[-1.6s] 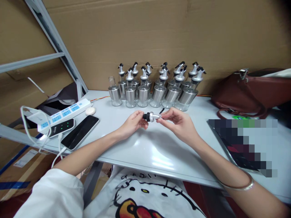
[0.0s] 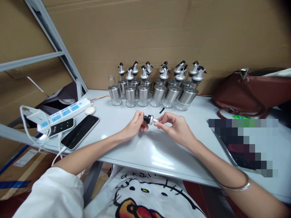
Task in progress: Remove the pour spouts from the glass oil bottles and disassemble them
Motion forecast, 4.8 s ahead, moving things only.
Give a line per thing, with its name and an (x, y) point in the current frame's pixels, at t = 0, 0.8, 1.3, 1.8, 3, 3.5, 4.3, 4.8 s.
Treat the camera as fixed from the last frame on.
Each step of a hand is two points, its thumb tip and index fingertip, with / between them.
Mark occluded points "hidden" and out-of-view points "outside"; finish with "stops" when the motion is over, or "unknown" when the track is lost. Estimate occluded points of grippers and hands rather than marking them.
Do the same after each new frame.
left hand: (146, 112)/(143, 119) (147, 113)/(144, 119) (146, 112)/(143, 118) (146, 113)/(144, 118) (151, 122)/(144, 116) (153, 126)/(150, 117) (152, 123)/(155, 114) (152, 125)/(155, 113)
right hand: (154, 123)/(163, 126) (153, 124)/(162, 127) (154, 121)/(161, 124) (153, 122)/(155, 117) (154, 123)/(148, 119) (155, 124)/(150, 114) (155, 124)/(154, 120) (156, 122)/(152, 117)

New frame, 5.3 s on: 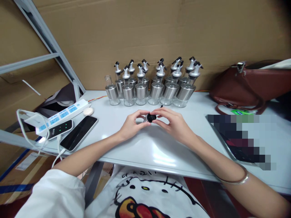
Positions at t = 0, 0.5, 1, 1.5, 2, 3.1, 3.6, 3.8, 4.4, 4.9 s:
silver pour spout with black stopper: (150, 117) (149, 119) (149, 119) (150, 115) (149, 116) (149, 121) (149, 124) stops
left hand: (151, 124)/(150, 114) (152, 125)/(150, 115) (151, 125)/(152, 116) (149, 119)/(153, 109) (149, 122)/(152, 111) (150, 127)/(149, 119) (148, 129)/(148, 122) (148, 129)/(147, 122) stops
right hand: (153, 120)/(148, 116) (153, 120)/(152, 119) (152, 121)/(154, 120) (156, 115)/(154, 115) (153, 119)/(153, 112) (152, 126)/(146, 121) (153, 129)/(148, 125) (152, 129)/(148, 125) (152, 130)/(154, 129) (152, 129)/(152, 128)

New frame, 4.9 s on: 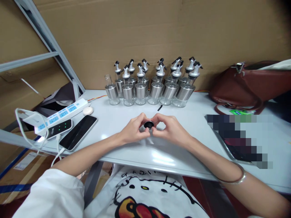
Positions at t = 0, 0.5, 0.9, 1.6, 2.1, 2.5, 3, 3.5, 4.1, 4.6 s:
silver pour spout with black stopper: (149, 125) (150, 119) (149, 118) (146, 115) (143, 114) (145, 116) (147, 119) (148, 119) stops
small black spout lever cap: (160, 108) (160, 108) (160, 108) (160, 108) (157, 122) (157, 122) (154, 112) (152, 113) stops
left hand: (147, 130)/(148, 124) (150, 127)/(151, 116) (151, 124)/(151, 115) (145, 124)/(151, 120) (145, 119)/(148, 114) (148, 122)/(145, 105) (149, 124)/(148, 108) (149, 125)/(148, 107) (150, 125)/(151, 109) (149, 126)/(152, 111)
right hand: (152, 129)/(152, 128) (151, 122)/(151, 120) (152, 121)/(149, 118) (153, 123)/(156, 117) (160, 123)/(157, 123) (161, 123)/(162, 125) (157, 115)/(156, 113) (155, 116)/(155, 114) (154, 117)/(154, 114) (153, 121)/(156, 118)

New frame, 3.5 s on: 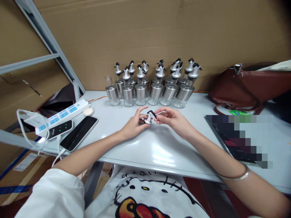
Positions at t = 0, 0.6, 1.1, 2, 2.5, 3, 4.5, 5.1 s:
left hand: (149, 126)/(148, 107) (150, 126)/(151, 109) (149, 126)/(152, 112) (151, 129)/(154, 114) (152, 129)/(155, 113) (150, 126)/(154, 111) (149, 125)/(150, 112) (148, 127)/(150, 114)
right hand: (155, 116)/(155, 114) (154, 117)/(154, 115) (153, 121)/(155, 119) (155, 121)/(148, 120) (155, 120)/(149, 121) (153, 117)/(149, 116) (153, 123)/(150, 119) (153, 123)/(151, 127)

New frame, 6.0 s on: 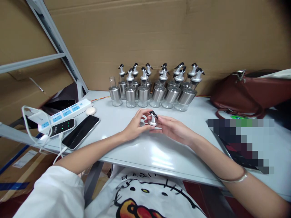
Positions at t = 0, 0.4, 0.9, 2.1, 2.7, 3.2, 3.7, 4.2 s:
silver pour spout with black stopper: (153, 122) (156, 125) (161, 127) (172, 121) (182, 107) (181, 106) (159, 104) (152, 107)
small black spout lever cap: (154, 114) (154, 116) (154, 122) (167, 116) (183, 100) (178, 98) (169, 95) (158, 99)
glass oil bottle with steel sleeve: (115, 94) (115, 94) (115, 94) (115, 94) (119, 103) (149, 131) (147, 132) (146, 133)
left hand: (153, 127)/(152, 112) (155, 130)/(153, 113) (153, 126)/(153, 122) (130, 85)/(128, 78) (111, 79)/(116, 84) (152, 111)/(155, 111) (153, 114)/(158, 108) (152, 114)/(162, 108)
right hand: (157, 118)/(148, 118) (155, 120)/(152, 123) (156, 120)/(157, 130) (164, 109)/(159, 115) (180, 105)/(189, 102) (180, 110)/(180, 100) (157, 120)/(153, 103) (153, 124)/(146, 109)

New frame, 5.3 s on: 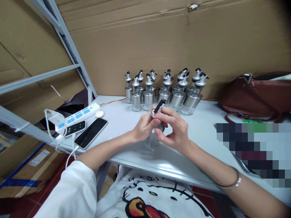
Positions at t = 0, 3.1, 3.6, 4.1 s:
silver pour spout with black stopper: (157, 112) hidden (124, 84) (124, 84)
small black spout lever cap: (160, 105) hidden (122, 79) (122, 79)
glass oil bottle with steel sleeve: (152, 136) hidden (127, 99) (127, 99)

